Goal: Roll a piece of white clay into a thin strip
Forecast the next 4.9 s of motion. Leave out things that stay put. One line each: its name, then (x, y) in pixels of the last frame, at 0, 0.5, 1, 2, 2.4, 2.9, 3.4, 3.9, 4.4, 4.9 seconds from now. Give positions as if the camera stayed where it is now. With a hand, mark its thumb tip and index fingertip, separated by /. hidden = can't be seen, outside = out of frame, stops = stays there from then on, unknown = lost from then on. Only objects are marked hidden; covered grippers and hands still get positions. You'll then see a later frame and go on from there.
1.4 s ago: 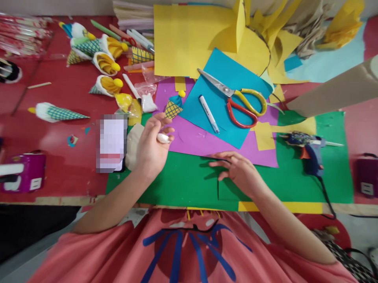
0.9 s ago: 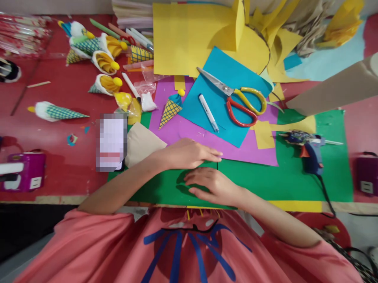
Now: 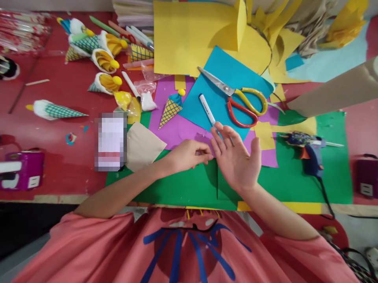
white clay piece: hidden hidden hidden hidden hidden (185, 141) (194, 138) (198, 140) (198, 143) (200, 144)
left hand: (214, 157)/(209, 162) (190, 145)/(187, 143) (185, 147)/(184, 144) (162, 122)/(166, 119) (170, 125)/(174, 122) (190, 137)/(193, 128) (197, 131)/(201, 128) (191, 136)/(198, 120) (197, 143)/(198, 138) (199, 151)/(199, 142)
right hand: (254, 135)/(219, 120) (261, 133)/(254, 132) (234, 146)/(228, 143) (234, 152)/(225, 146) (263, 136)/(262, 128) (243, 151)/(246, 151) (219, 138)/(205, 140) (197, 144)/(195, 136) (195, 154)/(194, 136) (200, 148)/(198, 144)

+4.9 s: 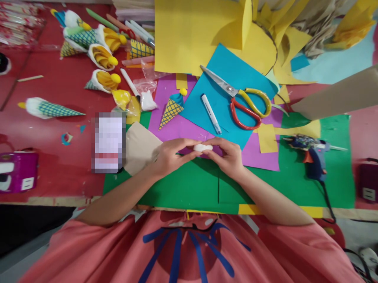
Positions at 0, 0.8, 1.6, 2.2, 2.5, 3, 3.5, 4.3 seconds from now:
left hand: (201, 154)/(200, 145) (203, 155)/(206, 136) (189, 140)/(201, 144) (201, 145)/(204, 144) (201, 154)/(202, 132) (201, 148)/(201, 141) (201, 159)/(202, 129) (199, 151)/(201, 141)
right hand: (202, 151)/(200, 146) (200, 153)/(200, 128) (199, 152)/(197, 140) (198, 154)/(195, 135) (202, 153)/(201, 144) (196, 162)/(195, 136) (202, 150)/(201, 146) (201, 153)/(196, 140)

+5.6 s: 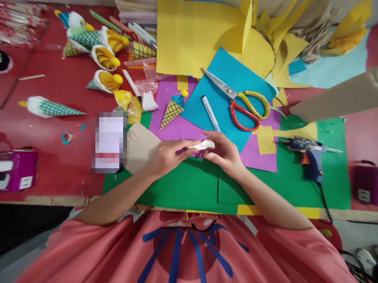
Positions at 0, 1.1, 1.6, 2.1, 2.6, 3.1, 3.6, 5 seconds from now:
left hand: (196, 151)/(200, 143) (198, 154)/(206, 141) (199, 153)/(201, 136) (200, 152)/(200, 143) (200, 153)/(201, 139) (200, 153)/(199, 136) (200, 155)/(200, 141) (200, 155)/(199, 129)
right hand: (205, 155)/(200, 135) (202, 151)/(201, 147) (202, 152)/(199, 145) (204, 158)/(204, 139) (204, 150)/(202, 144) (204, 151)/(202, 145) (203, 150)/(200, 144) (205, 147)/(204, 143)

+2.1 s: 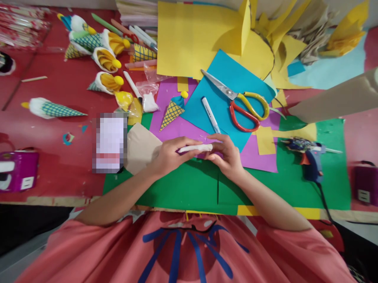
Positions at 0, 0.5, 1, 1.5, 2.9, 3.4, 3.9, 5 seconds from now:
white clay piece: (197, 148) (198, 147) (201, 148) (204, 147) (204, 146) (206, 149) (201, 145) (198, 146)
left hand: (200, 152)/(200, 144) (200, 153)/(201, 140) (200, 154)/(199, 137) (200, 156)/(200, 141) (200, 156)/(199, 130) (197, 151)/(200, 144) stops
right hand: (204, 159)/(204, 140) (204, 151)/(202, 144) (204, 151)/(202, 146) (203, 151)/(200, 144) (205, 148)/(204, 144) (201, 154)/(199, 146) (201, 153)/(206, 140) (202, 153)/(203, 141)

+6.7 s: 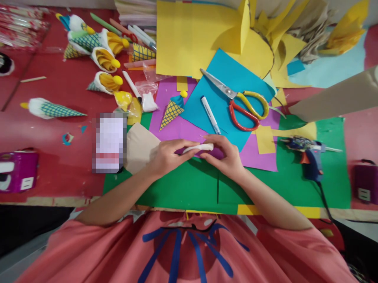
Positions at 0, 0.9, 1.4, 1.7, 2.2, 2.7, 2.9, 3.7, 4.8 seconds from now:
left hand: (197, 151)/(198, 145) (202, 154)/(200, 141) (198, 148)/(199, 144) (202, 154)/(198, 149) (204, 152)/(203, 149) (204, 149)/(201, 158) (207, 153)/(202, 158) (205, 154)/(198, 164) (198, 152)/(198, 147)
right hand: (201, 156)/(201, 139) (202, 150)/(199, 145) (201, 150)/(199, 144) (203, 150)/(199, 148) (203, 150)/(198, 147) (204, 149)/(200, 145) (204, 151)/(199, 148) (199, 164)/(192, 144) (201, 158)/(200, 145)

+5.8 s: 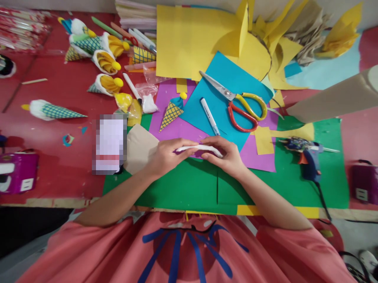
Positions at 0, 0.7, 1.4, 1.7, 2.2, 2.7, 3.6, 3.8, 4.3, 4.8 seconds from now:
left hand: (196, 151)/(197, 145) (197, 153)/(198, 145) (197, 153)/(198, 137) (193, 149)/(195, 142) (193, 150)/(197, 143) (193, 149)/(197, 140) (192, 154)/(197, 156) (189, 149)/(196, 153) (197, 154)/(200, 146) (198, 154)/(201, 145)
right hand: (200, 154)/(199, 144) (201, 152)/(199, 147) (204, 147)/(203, 144) (202, 149)/(202, 143) (201, 151)/(201, 143) (204, 148)/(203, 145) (201, 154)/(198, 154) (201, 155)/(198, 154) (202, 154)/(199, 145) (201, 153)/(200, 147)

